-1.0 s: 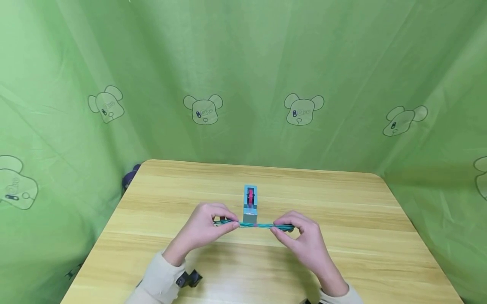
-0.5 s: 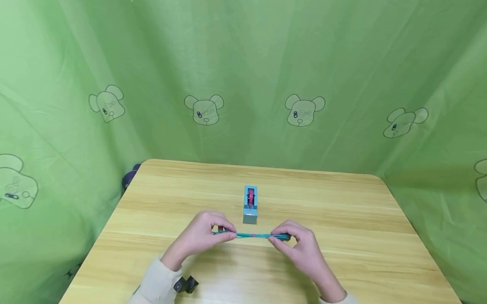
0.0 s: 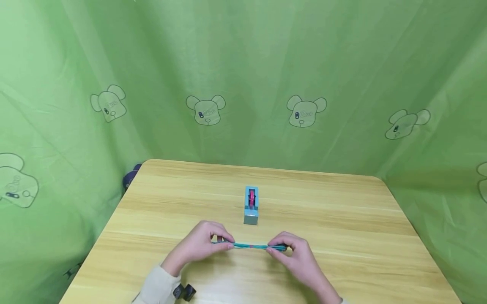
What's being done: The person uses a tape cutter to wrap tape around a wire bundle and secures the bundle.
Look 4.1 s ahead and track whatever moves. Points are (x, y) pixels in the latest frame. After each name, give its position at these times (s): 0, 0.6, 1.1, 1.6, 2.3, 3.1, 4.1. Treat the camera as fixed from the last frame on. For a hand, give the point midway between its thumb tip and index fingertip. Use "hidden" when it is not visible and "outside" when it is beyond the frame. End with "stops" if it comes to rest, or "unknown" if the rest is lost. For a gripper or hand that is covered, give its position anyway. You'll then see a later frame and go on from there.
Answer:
teal wire bundle with pink tape: (250, 247) (248, 254) (247, 260) (246, 263) stops
left hand: (246, 244) (243, 252) (242, 257) (242, 260) (241, 260) (241, 259) (241, 238)
right hand: (278, 247) (275, 254) (274, 259) (274, 261) (273, 263) (274, 262) (278, 243)

